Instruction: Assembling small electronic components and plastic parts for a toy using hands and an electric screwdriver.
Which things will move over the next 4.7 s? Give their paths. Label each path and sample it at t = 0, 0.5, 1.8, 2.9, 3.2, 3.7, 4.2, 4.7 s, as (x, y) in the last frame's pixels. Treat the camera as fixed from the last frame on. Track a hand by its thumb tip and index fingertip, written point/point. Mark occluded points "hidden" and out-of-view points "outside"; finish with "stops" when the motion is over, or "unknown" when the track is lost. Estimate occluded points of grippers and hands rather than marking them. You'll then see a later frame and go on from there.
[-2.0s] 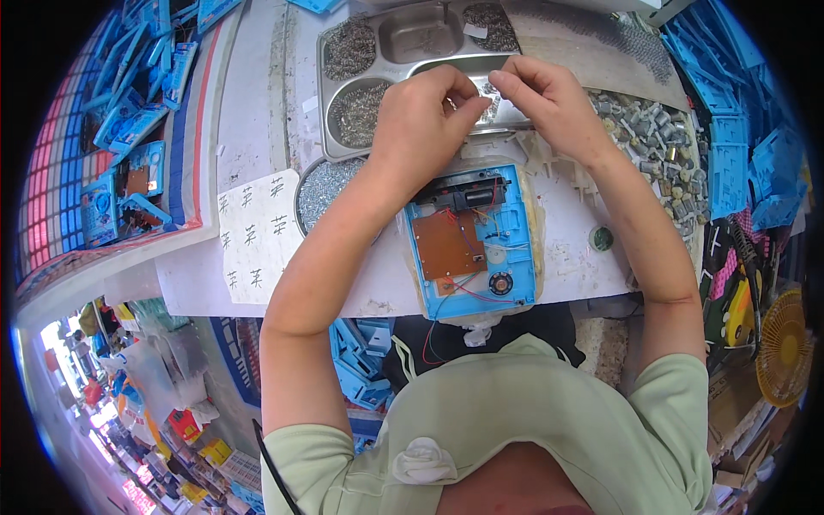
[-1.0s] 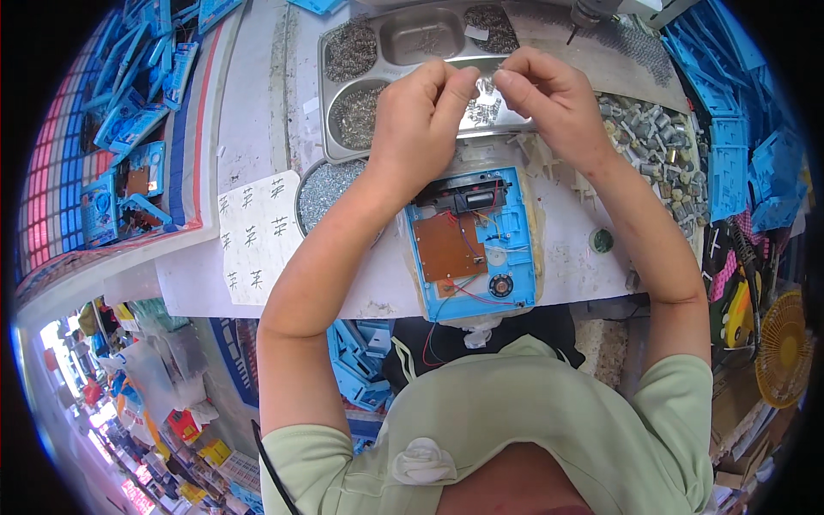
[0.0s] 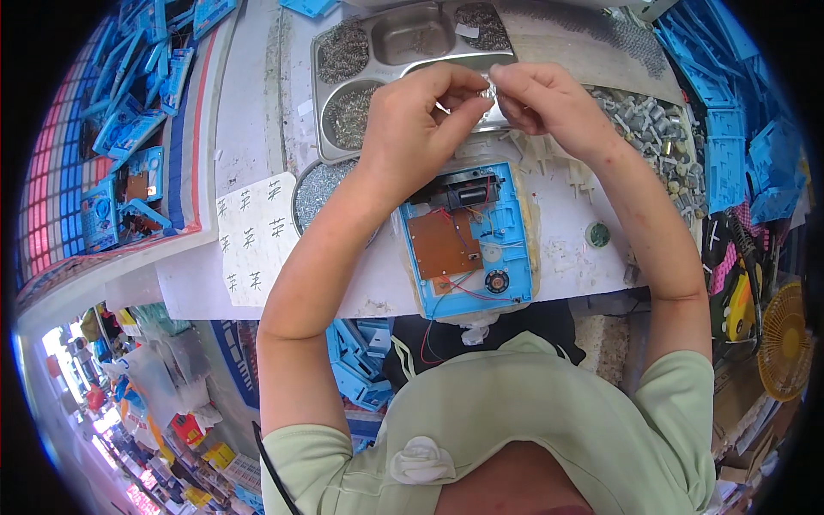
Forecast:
tangled clump of small metal springs: (489, 86) (481, 91) hidden (470, 90) (458, 108) (478, 113) (469, 89) (473, 95)
left hand: (485, 106)/(475, 88) (470, 85)/(475, 119) (438, 124)/(421, 113) (462, 87)/(473, 93) (459, 91)/(470, 112) (481, 108)/(483, 122) (472, 93)/(473, 87) (455, 86)/(468, 97)
right hand: (498, 79)/(504, 114) (498, 86)/(493, 80) (527, 99)/(505, 84) (487, 85)/(486, 88) (494, 96)/(492, 85) (472, 88)/(478, 111) (483, 85)/(482, 91) (486, 102)/(492, 90)

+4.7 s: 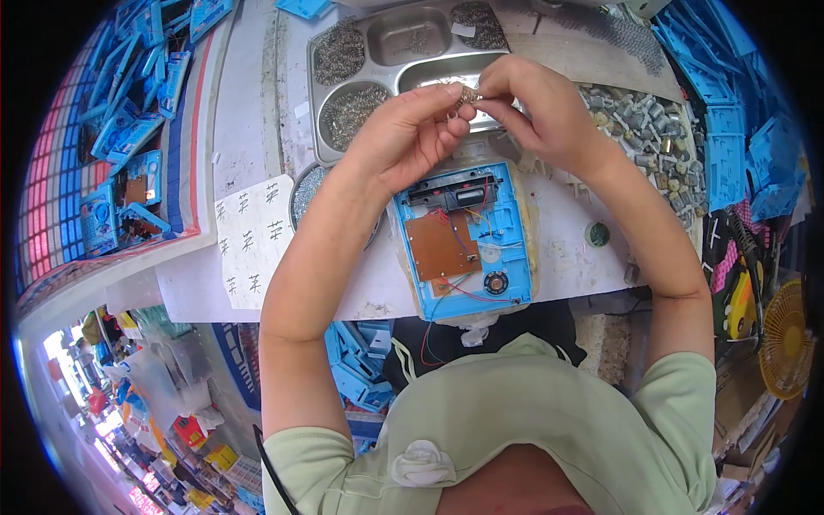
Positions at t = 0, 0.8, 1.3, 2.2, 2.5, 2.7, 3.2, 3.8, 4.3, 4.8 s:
tangled clump of small metal springs: (470, 95) (461, 80) (470, 86) (464, 87) (451, 105) hidden hidden hidden hidden hidden
left hand: (452, 86)/(465, 97) (468, 93)/(460, 94) (470, 85)/(469, 100) (469, 87)/(473, 92) (448, 88)/(459, 99) (467, 98)/(465, 91) (471, 104)/(467, 74) (402, 131)/(401, 111) (358, 129)/(346, 109) (354, 132)/(349, 122)
right hand: (482, 102)/(489, 89) (465, 80)/(454, 87) (476, 61)/(466, 74) (468, 74)/(471, 93) (487, 74)/(482, 65) (488, 77)/(482, 65) (478, 90)/(505, 102) (476, 143)/(461, 136) unknown

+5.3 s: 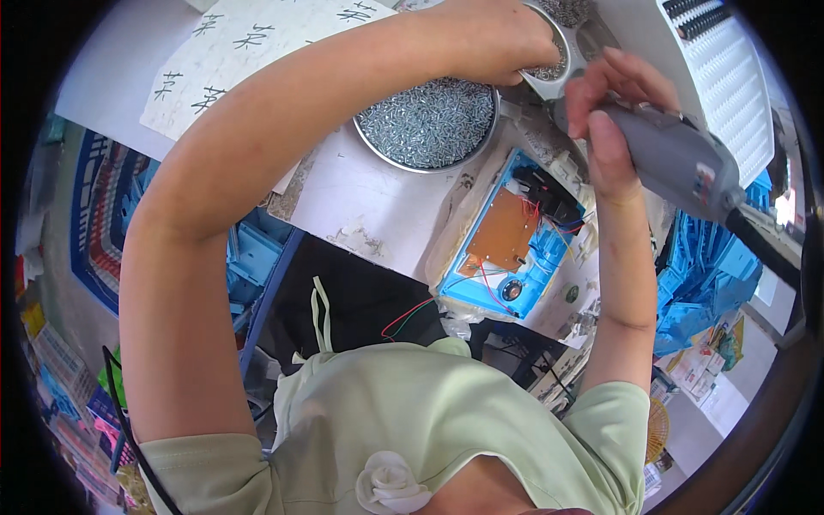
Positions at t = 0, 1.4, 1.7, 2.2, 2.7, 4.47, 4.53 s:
grey electric screwdriver: (663, 152) (750, 222) (753, 215) (753, 210) (719, 150) hidden (724, 191)
small cluster of metal springs: hidden hidden hidden (631, 119) (656, 146) hidden hidden
left hand: (518, 64)/(523, 56) (600, 146)/(616, 130) (616, 124)/(616, 116) (628, 126)/(630, 121) (657, 155)/(661, 142) (540, 125)/(541, 115) (538, 127)/(539, 117)

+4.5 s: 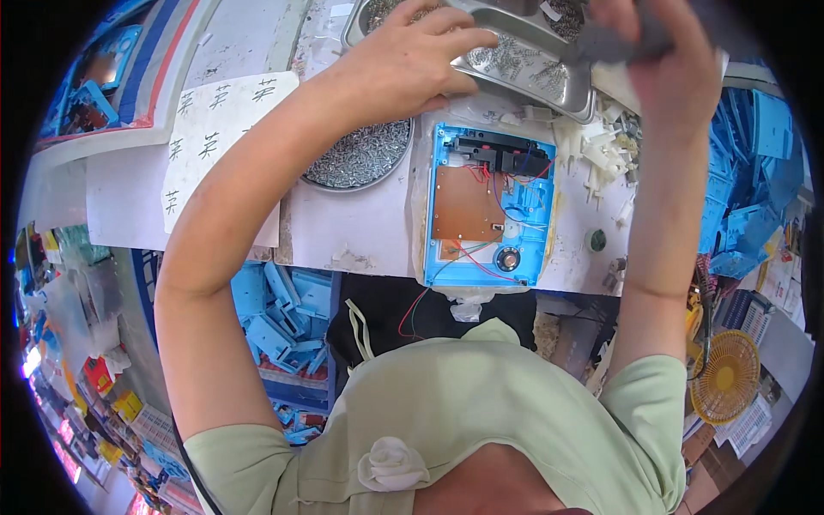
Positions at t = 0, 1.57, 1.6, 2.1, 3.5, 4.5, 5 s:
grey electric screwdriver: (650, 33) (712, 124) (712, 121) (738, 138) (510, 21) (705, 54) (549, 87)
left hand: (452, 94)/(450, 84) (523, 90)/(525, 79) (524, 91)/(526, 80) (539, 103)/(543, 87) (369, 81)/(358, 69) (507, 13)/(513, 10) outside

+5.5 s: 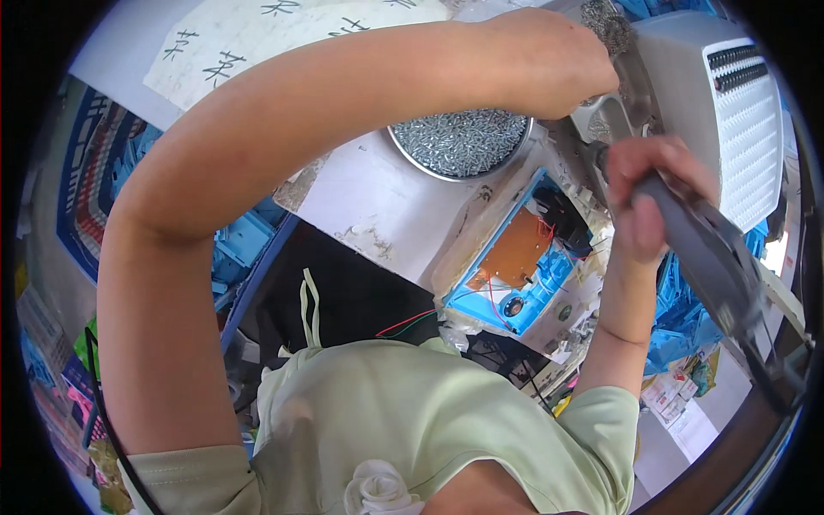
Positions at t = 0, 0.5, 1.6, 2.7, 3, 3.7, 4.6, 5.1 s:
grey electric screwdriver: (689, 238) (656, 265) (646, 237) (726, 311) (737, 311) (750, 280) hidden hidden
left hand: (571, 87)/(575, 86) (566, 97)/(574, 95) (586, 101)/(591, 96) (590, 188)/(612, 175) (610, 175)/(621, 163) (506, 99)/(494, 75) (642, 168)/(634, 160) (646, 154)/(633, 167)
right hand: (636, 208)/(667, 143) (595, 197)/(613, 160) (591, 182)/(609, 139) (717, 313)/(761, 261) (730, 313)/(771, 264) (763, 278)/(783, 216) (649, 174)/(653, 152) (646, 183)/(661, 181)

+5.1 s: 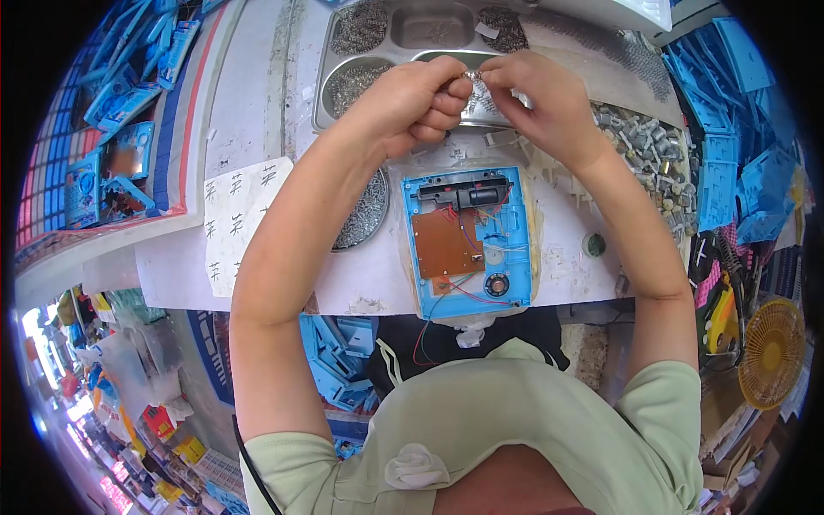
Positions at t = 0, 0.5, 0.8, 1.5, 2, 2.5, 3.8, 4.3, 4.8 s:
small cluster of metal springs: (475, 79) (489, 75) (487, 64) (497, 67) (513, 60) (509, 70) hidden hidden hidden
left hand: (461, 68)/(457, 95) (485, 76)/(477, 106) (486, 64)/(471, 95) (482, 60)/(467, 87) (508, 70)/(498, 75) (504, 65)/(486, 87) (368, 203)/(354, 191) (428, 117)/(415, 101) (471, 74)/(467, 78)
right hand: (490, 85)/(488, 69) (503, 46)/(509, 96) (490, 60)/(507, 95) (516, 80)/(515, 77) (535, 36)/(521, 68) (521, 76)/(519, 66) (483, 98)/(468, 85) (486, 84)/(488, 72) (500, 63)/(502, 70)

